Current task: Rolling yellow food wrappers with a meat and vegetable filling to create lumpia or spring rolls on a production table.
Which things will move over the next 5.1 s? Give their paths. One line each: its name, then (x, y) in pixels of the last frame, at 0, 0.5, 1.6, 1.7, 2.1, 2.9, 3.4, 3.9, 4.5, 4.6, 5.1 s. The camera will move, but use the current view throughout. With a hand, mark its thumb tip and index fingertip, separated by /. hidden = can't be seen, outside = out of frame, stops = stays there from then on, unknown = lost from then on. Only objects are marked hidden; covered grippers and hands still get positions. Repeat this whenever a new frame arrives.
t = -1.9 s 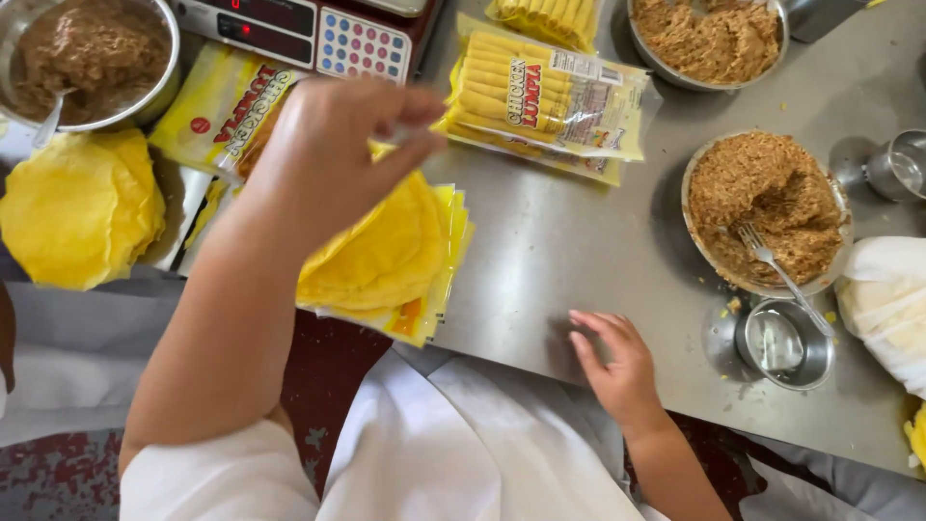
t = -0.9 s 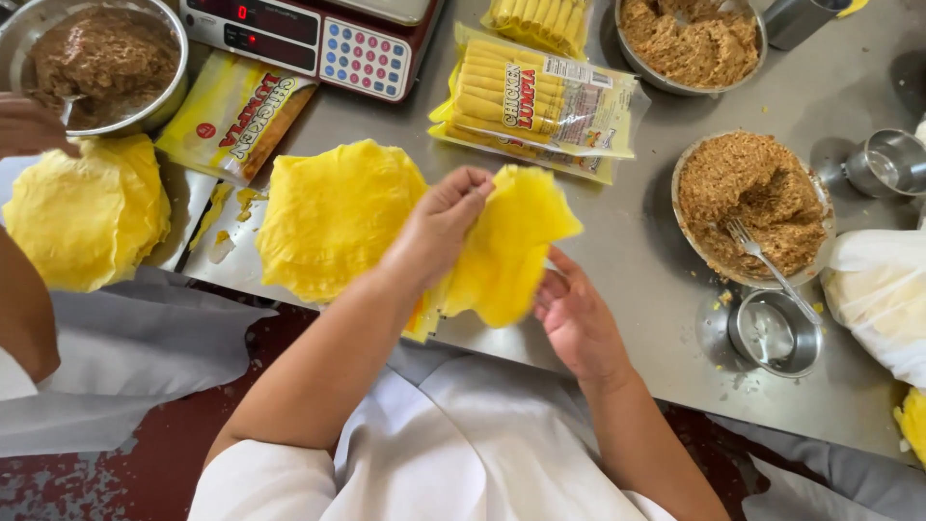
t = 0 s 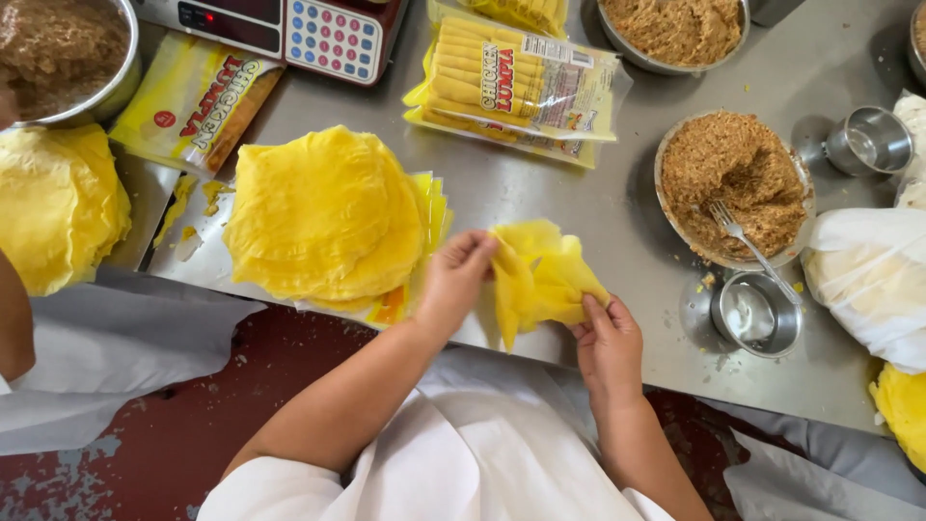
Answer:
yellow lumpia wrapper: (557, 279) (563, 291) (563, 306) (562, 306) (554, 305) (563, 303) stops
yellow lumpia wrapper: (509, 282) (347, 150) (370, 171) stops
metal fork: (750, 246) (750, 246) (750, 246) (750, 246) (750, 246) (747, 237) (761, 213) (725, 254) (594, 330) (591, 333) (617, 297)
left hand: (492, 242)/(496, 244) (374, 134)/(323, 82) (559, 327)/(560, 299) (556, 328)/(557, 297) (552, 341)/(542, 266) (542, 340)/(550, 338) (540, 338)/(540, 338) (535, 335)/(539, 335) (533, 344)/(527, 340) (533, 344)/(528, 340) (532, 344)/(535, 336)
right hand: (589, 297)/(589, 288) (594, 302)/(597, 279) (705, 312)/(730, 309) (718, 306)/(730, 310) (545, 302)/(566, 256) (771, 254)/(759, 261) (784, 228)/(774, 224) (753, 276)/(743, 269) (621, 342)/(614, 337) (616, 343)/(610, 338) (636, 319)/(634, 310)

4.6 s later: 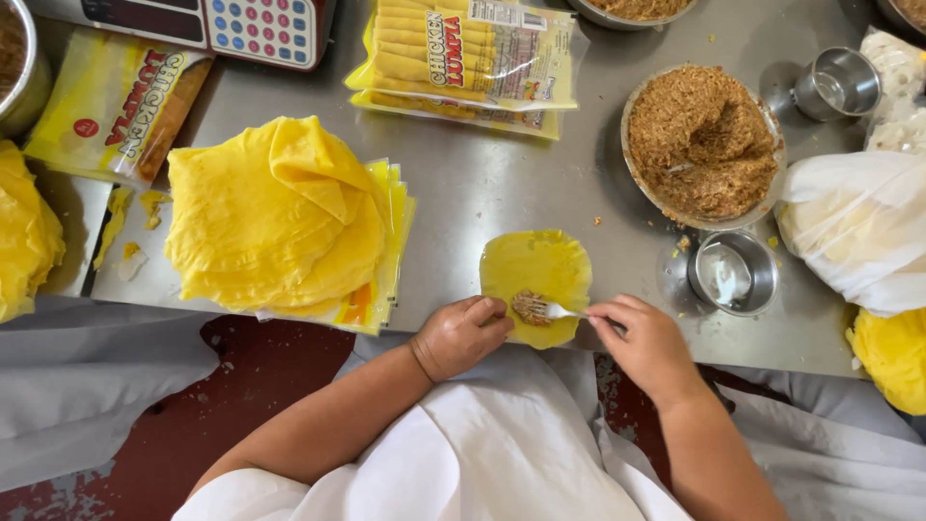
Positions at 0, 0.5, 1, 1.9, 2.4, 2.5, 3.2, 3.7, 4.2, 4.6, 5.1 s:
yellow lumpia wrapper: (537, 287) (537, 287) (551, 270) (537, 264) (534, 264) (533, 261) (541, 259) (543, 252) (545, 245) stops
metal fork: (567, 313) (592, 272) (721, 192) stops
left hand: (509, 330)/(504, 326) (507, 331)/(510, 322) (531, 273)/(524, 260) (514, 282)/(510, 271) (490, 289)/(499, 285) (495, 286)/(506, 281) (530, 290)/(534, 285) (532, 267)/(526, 264) (532, 243)/(533, 233) (529, 238)/(529, 230) (540, 248)/(544, 235)
right hand: (593, 321)/(586, 316) (612, 293)/(609, 285) (644, 265)/(644, 252) (566, 282)/(568, 272) (583, 302)/(571, 290) (574, 295)/(562, 281) (549, 304)/(550, 288) (545, 291)/(548, 279) (566, 257)/(555, 245) (564, 244)/(561, 235) (549, 253)/(555, 232)

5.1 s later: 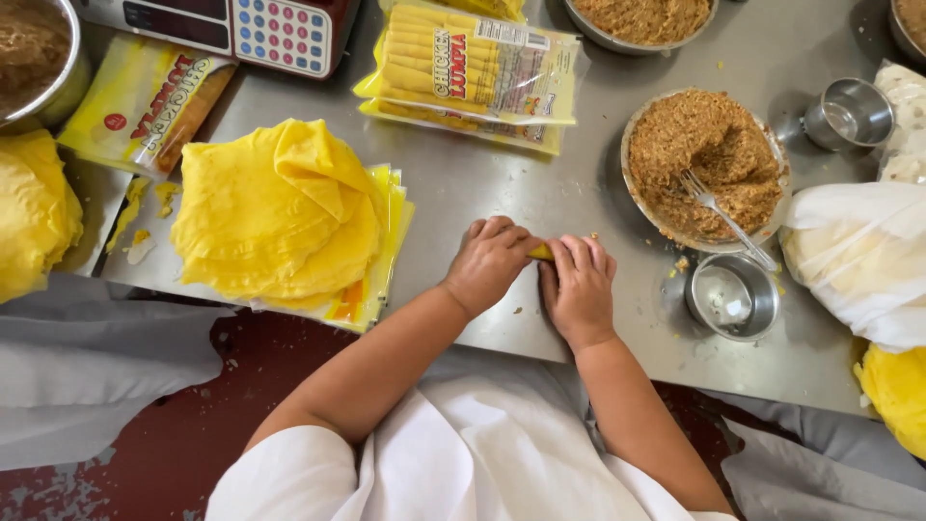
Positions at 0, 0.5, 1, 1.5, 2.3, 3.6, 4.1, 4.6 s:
yellow lumpia wrapper: (541, 250) (522, 260) (484, 230) (441, 177) stops
yellow lumpia wrapper: (321, 166) (321, 166) (321, 166) (321, 166) (530, 291) (511, 277) (561, 228) (507, 293)
left hand: (532, 257)/(537, 244) (513, 264)/(518, 246) (489, 217)/(484, 198) (432, 148)/(420, 123) (504, 246)/(514, 244) (472, 348)/(479, 316) (519, 223)/(528, 213) (504, 345)/(500, 320)
right hand: (541, 262)/(547, 241) (539, 270)/(542, 253) (503, 274)/(512, 247) (504, 273)/(509, 254) (552, 294)/(552, 263) (483, 362)/(492, 304) (607, 232)/(600, 219) (651, 317)/(647, 298)

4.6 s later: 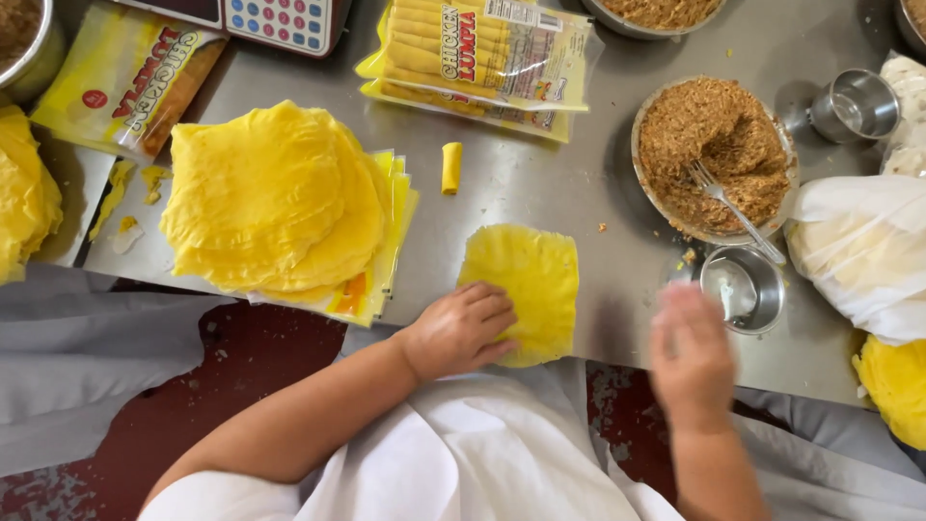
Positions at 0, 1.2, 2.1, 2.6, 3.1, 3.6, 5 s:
metal fork: (729, 207) (729, 207) (722, 193) (776, 179) (724, 193) (579, 314) (723, 201)
left hand: (520, 345)/(514, 320) (518, 338)/(500, 259) (518, 334)/(498, 259) (495, 369)/(526, 307) (498, 328)/(503, 329) (495, 340)/(494, 336) (515, 317)/(516, 308)
right hand: (666, 317)/(663, 297) (545, 276)/(579, 227) (761, 196)/(757, 183) (820, 215)/(808, 196) (749, 202)/(742, 201) (612, 332)/(598, 320) (698, 250)/(703, 235)

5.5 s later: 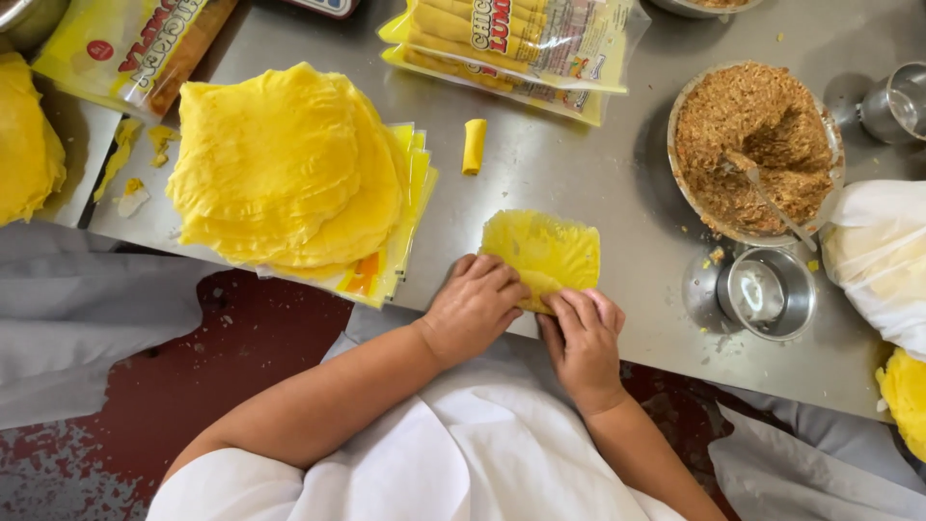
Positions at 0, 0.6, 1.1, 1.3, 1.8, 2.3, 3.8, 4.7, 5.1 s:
yellow lumpia wrapper: (541, 258) (542, 252) (539, 259) (548, 249) (551, 250) (552, 253) (558, 224) (555, 235) (510, 187)
left hand: (521, 313)/(521, 294) (513, 272)/(503, 272) (493, 283)/(502, 280) (528, 287)/(539, 268) (541, 285)/(549, 280) (534, 281)/(531, 264) (544, 213)/(540, 210) (550, 240)/(553, 213) (517, 177)/(510, 151)
right hand: (538, 318)/(544, 295) (569, 275)/(569, 256) (592, 306)/(579, 287) (557, 303)/(545, 276) (553, 303)/(551, 288) (537, 298)/(561, 254) (577, 225)/(575, 220) (555, 254)/(574, 226) (539, 256)/(551, 223)

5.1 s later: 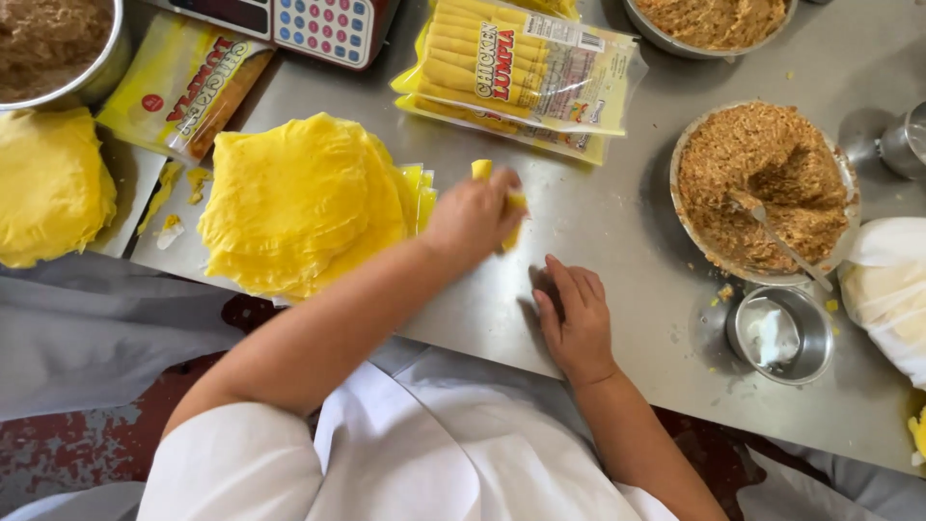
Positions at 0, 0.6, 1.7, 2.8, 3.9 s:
yellow lumpia wrapper: (512, 221) (495, 187) stops
yellow lumpia wrapper: hidden hidden (402, 228) (552, 315) (552, 313)
left hand: (519, 212)/(512, 188) (477, 239)/(477, 228) (391, 201)/(395, 180) (529, 329)/(540, 312) (507, 368)/(518, 340)
right hand: (537, 290)/(548, 258) (534, 292)/(540, 268) (558, 280)/(552, 250) (740, 335)/(740, 332) (785, 255)/(793, 253)

